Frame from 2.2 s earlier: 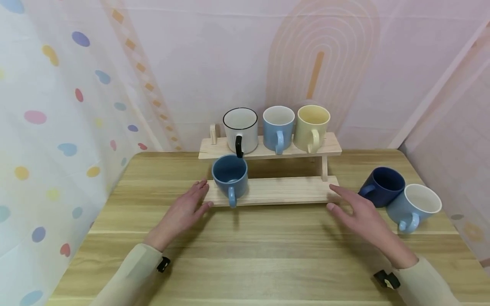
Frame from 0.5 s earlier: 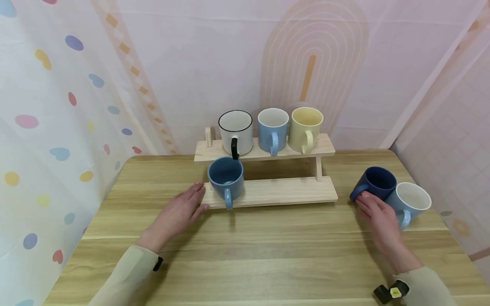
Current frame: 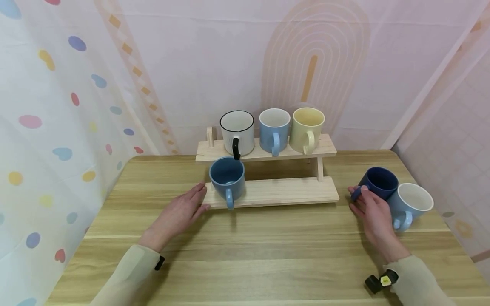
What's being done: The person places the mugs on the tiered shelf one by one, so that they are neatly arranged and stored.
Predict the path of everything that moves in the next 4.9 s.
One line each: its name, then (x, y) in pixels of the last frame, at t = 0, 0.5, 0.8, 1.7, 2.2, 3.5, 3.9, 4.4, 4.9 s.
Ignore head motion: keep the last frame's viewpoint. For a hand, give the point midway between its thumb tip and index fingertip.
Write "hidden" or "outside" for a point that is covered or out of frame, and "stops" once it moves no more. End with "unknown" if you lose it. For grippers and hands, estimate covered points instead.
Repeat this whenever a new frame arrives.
dark navy mug: (378, 185) (376, 185) (372, 183) (373, 175) (356, 177) (297, 180) (283, 180) (270, 179) (264, 177)
right hand: (346, 184) (348, 190) (350, 192) (353, 190) (340, 197) (286, 203) (271, 201) (258, 198) (250, 195)

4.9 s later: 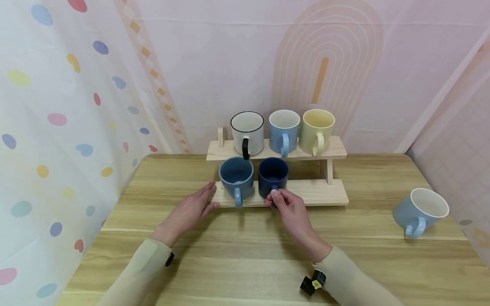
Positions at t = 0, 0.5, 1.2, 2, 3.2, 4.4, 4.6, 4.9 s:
right hand: (259, 195) (254, 193) (272, 188) (338, 187) (407, 208) unknown

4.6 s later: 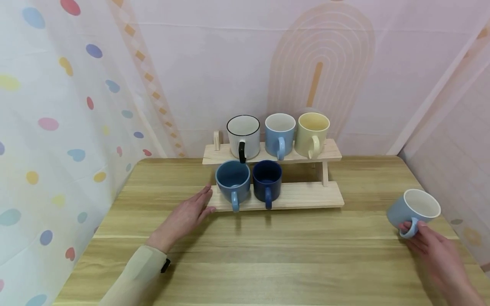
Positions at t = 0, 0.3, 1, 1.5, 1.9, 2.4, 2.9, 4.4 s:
light blue mug with white interior: (413, 211) (414, 211) (410, 204) (399, 195) (385, 190) (363, 186) (342, 184) hidden
right hand: (398, 222) (393, 221) (392, 220) (381, 216) (368, 213) (349, 210) (330, 207) unknown

